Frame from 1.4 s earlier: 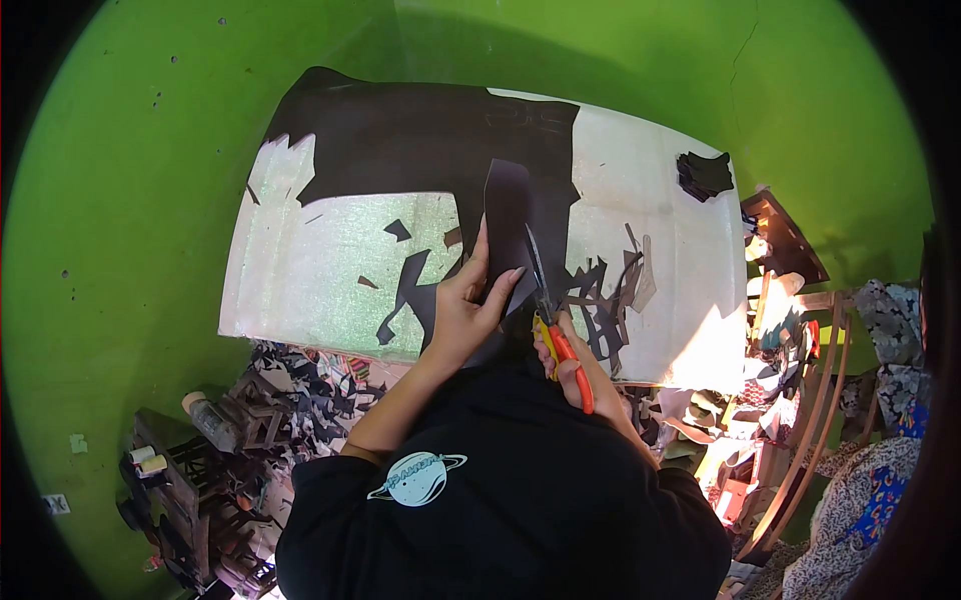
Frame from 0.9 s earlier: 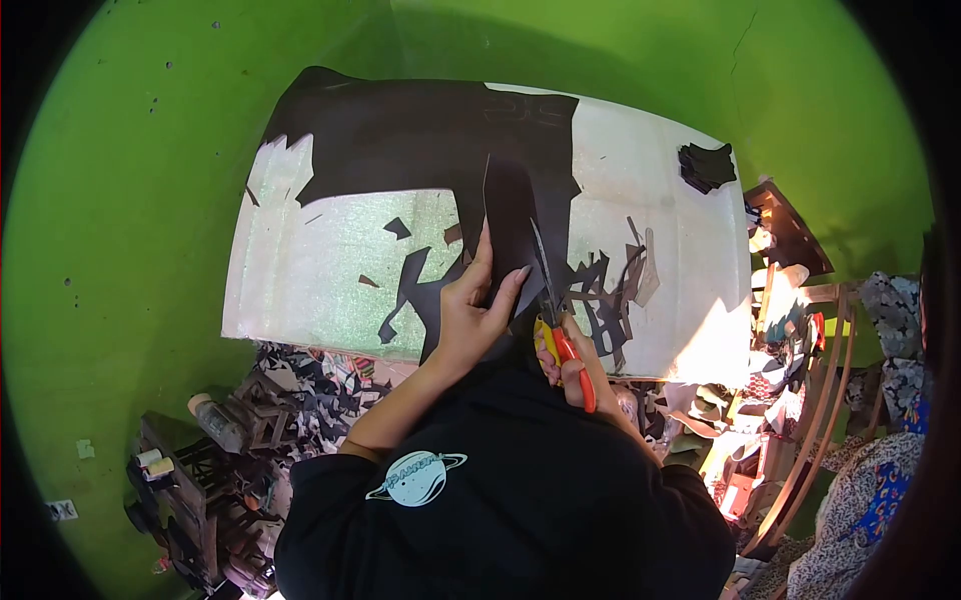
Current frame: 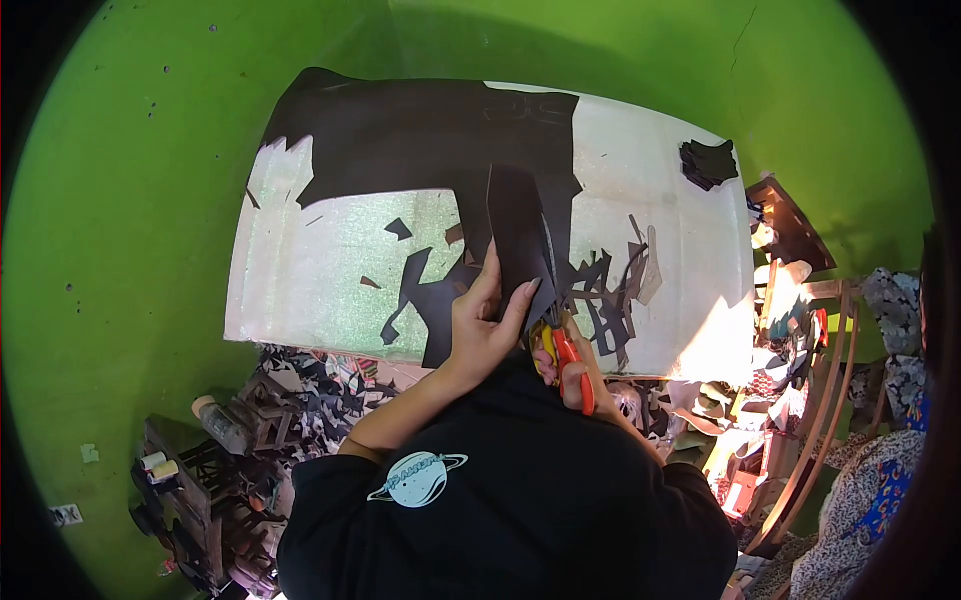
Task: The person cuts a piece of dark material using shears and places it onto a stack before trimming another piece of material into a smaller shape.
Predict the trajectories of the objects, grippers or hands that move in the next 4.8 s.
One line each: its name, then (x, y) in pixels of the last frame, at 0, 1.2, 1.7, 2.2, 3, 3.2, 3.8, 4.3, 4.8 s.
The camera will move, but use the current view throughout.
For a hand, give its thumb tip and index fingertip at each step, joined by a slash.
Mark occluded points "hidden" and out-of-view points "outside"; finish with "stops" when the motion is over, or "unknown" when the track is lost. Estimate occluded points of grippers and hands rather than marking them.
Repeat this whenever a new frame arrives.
curved dark leather piece: (520, 240) (504, 275) (529, 290) (518, 287) (522, 293) (521, 294) (525, 301) (528, 307) (532, 312)
left hand: (528, 286)/(495, 229) (492, 245)/(496, 240) (514, 266)/(518, 263) (497, 260)/(502, 262) (506, 264)/(513, 268) (505, 266)/(514, 270) (514, 270)/(522, 282) unknown
right hand: (557, 354)/(545, 334) (553, 367)/(539, 342) (594, 372)/(555, 338) (566, 367)/(547, 336) (563, 366)/(549, 353) (565, 362)/(551, 354) (568, 364)/(547, 333) (565, 371)/(542, 328) (568, 364)/(545, 336)

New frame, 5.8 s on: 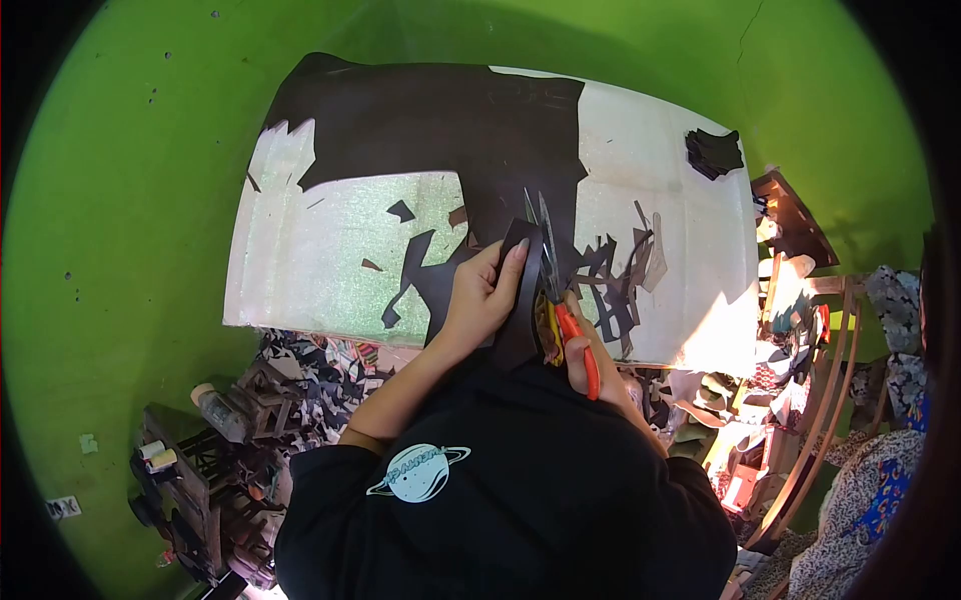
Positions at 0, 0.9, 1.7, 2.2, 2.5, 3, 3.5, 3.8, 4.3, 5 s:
shears with red and yellow handles: (557, 300) (558, 307) (571, 281) (554, 284) (555, 288) (550, 293) (553, 293) (560, 290) (560, 290) (557, 299)
curved dark leather piece: (521, 295) (482, 300) (510, 220) (440, 241) (452, 269) (457, 285) (461, 292) (448, 278) (448, 274) (432, 243)
left hand: (521, 251)/(530, 261) (510, 253)/(502, 271) (490, 238)/(509, 249) (483, 206)/(489, 195) (512, 226)/(513, 228) (517, 232)/(511, 236) (521, 234)/(514, 239) (526, 236)/(511, 246) (531, 238)/(516, 244) (518, 242)/(513, 247)
right hand: (576, 343)/(551, 314) (567, 336)/(558, 325) (588, 323)/(562, 297) (577, 340)/(549, 302) (585, 344)/(544, 304) (581, 346)/(537, 301) (584, 349)/(540, 307) (565, 325)/(550, 302) (563, 332)/(552, 305) (562, 340)/(559, 321)

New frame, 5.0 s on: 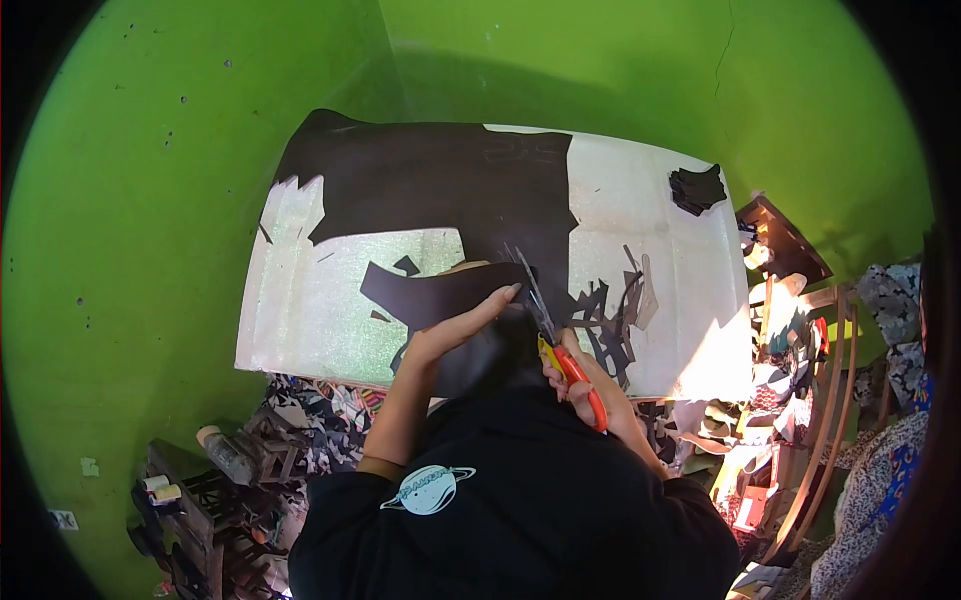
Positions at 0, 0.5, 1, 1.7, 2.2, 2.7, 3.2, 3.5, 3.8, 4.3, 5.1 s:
shears with red and yellow handles: (551, 339) (552, 338) (544, 337) (556, 346) (550, 354) (547, 356) (549, 358) (549, 358) (548, 355) (550, 356) (555, 357)
curved dark leather piece: (438, 294) (447, 268) (464, 268) (476, 267) (473, 265) (475, 264) (481, 263) (481, 263) (485, 265) (488, 270) (493, 269)
left hand: (513, 290)/(509, 295) (498, 279)/(494, 288) (516, 284)/(511, 304) (513, 299)/(497, 313) (509, 302)/(491, 317) (505, 310)/(488, 322) (511, 319)/(487, 330) (512, 318)/(489, 330) (516, 323)/(498, 335) (516, 332)/(501, 341) (530, 330)/(508, 342)
right hand: (556, 375)/(554, 359) (557, 368)/(549, 357) (555, 358)/(535, 358) (576, 361)/(555, 359) (563, 382)/(553, 371) (559, 379)/(554, 373) (556, 380)/(558, 375) (561, 385)/(554, 377) (558, 381)/(550, 372) (564, 386)/(547, 362) (572, 383)/(557, 373)

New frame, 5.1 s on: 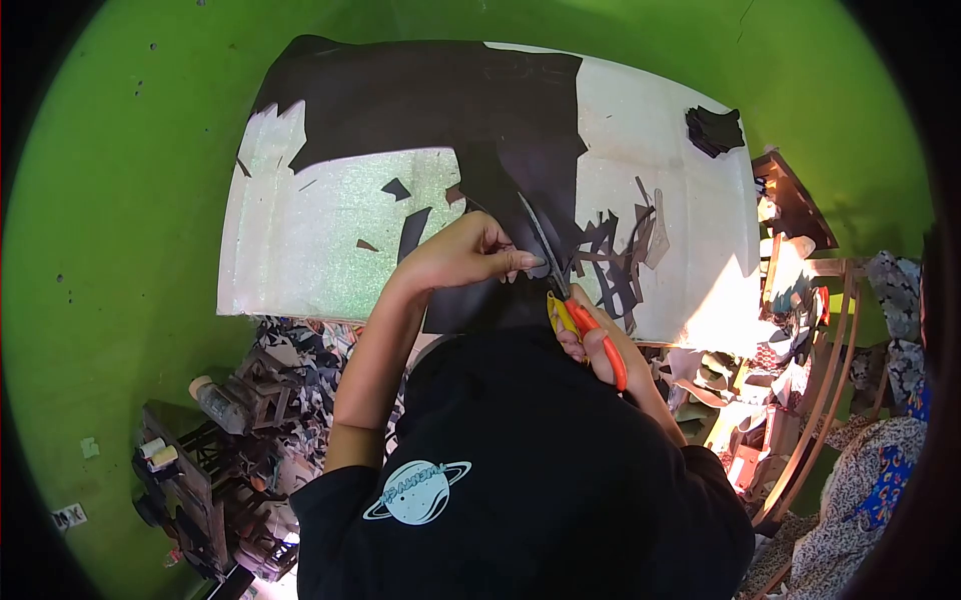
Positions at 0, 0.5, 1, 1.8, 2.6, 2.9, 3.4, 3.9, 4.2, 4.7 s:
shears with red and yellow handles: (566, 297) (598, 302) (617, 308) (648, 297) (654, 306) (651, 309) (651, 311) (643, 310) stops
curved dark leather piece: (495, 192) (543, 191) (587, 205) (619, 192) (629, 211) (626, 212) (616, 221) (617, 220) (620, 229) (613, 235)
left hand: (539, 264)/(512, 277) (571, 251)/(555, 269) (592, 233)/(572, 258) (624, 224)/(602, 243) (634, 246)/(606, 260) (629, 250)/(602, 265) (624, 257)/(603, 276) (628, 252)/(612, 279) (630, 262)/(614, 287) (625, 265)/(609, 288)
right hand: (587, 330)/(565, 314) (617, 340)/(592, 321) (630, 352)/(602, 328) (671, 333)/(624, 322) (687, 343)/(626, 309) (677, 341)/(625, 316) (681, 338)/(632, 324) (658, 335)/(625, 330) (662, 337)/(619, 317) (664, 339)/(626, 317)

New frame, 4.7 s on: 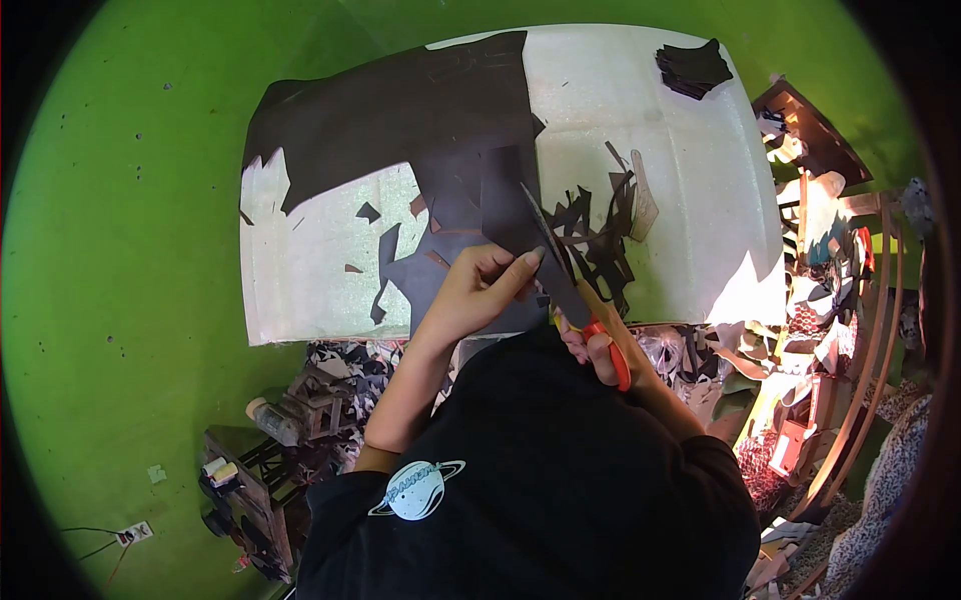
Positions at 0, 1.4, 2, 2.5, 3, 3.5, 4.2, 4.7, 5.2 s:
curved dark leather piece: (521, 228) (535, 256) (538, 262) (539, 262) (545, 273) (551, 281) (543, 285) (543, 287) (556, 297)
left hand: (536, 259)/(531, 286) (517, 242)/(513, 257) (518, 250)/(514, 266) (523, 254)/(520, 265) (527, 259)/(525, 275) (533, 265)/(528, 290) (510, 236)/(501, 261) (513, 236)/(509, 271) (528, 248)/(524, 281)
right hand: (592, 339)/(568, 311) (589, 343)/(555, 318) (596, 349)/(566, 333) (593, 356)/(550, 324) (599, 351)/(562, 338) (604, 357)/(555, 318) (575, 351)/(556, 330) (593, 334)/(557, 331) (585, 336)/(552, 316)

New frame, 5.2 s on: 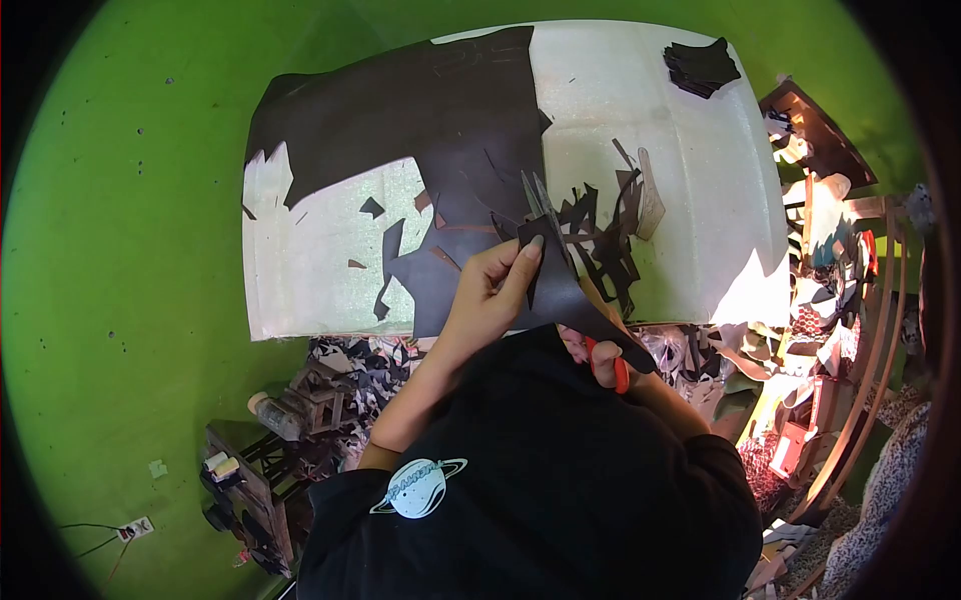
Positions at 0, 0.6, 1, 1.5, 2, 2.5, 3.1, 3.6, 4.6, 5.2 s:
shears with red and yellow handles: (574, 294) (607, 245) (602, 240) (602, 240) (600, 247) (601, 251) (601, 251) (601, 251) (601, 251) (599, 242)
curved dark leather piece: (563, 297) (520, 234) (531, 232) (541, 212) (546, 213) (582, 189) (619, 190) (647, 149) (703, 63) (703, 63)
left hand: (536, 247)/(531, 281) (484, 204)/(472, 237) (502, 202)/(484, 228) (524, 205)/(513, 216) (531, 208)/(526, 203) (579, 181)/(582, 167) (644, 173)/(650, 118) (654, 124)/(657, 83) (594, 157)/(581, 123) (508, 249)/(467, 192)
right hand: (593, 337)/(558, 315) (585, 280)/(600, 263) (602, 259)/(624, 246) (604, 276)/(622, 242) (620, 265)/(626, 246) (628, 178)/(627, 159) (660, 181)/(655, 162) (679, 150)/(677, 149) (639, 177)/(635, 176) (603, 278)/(622, 243)

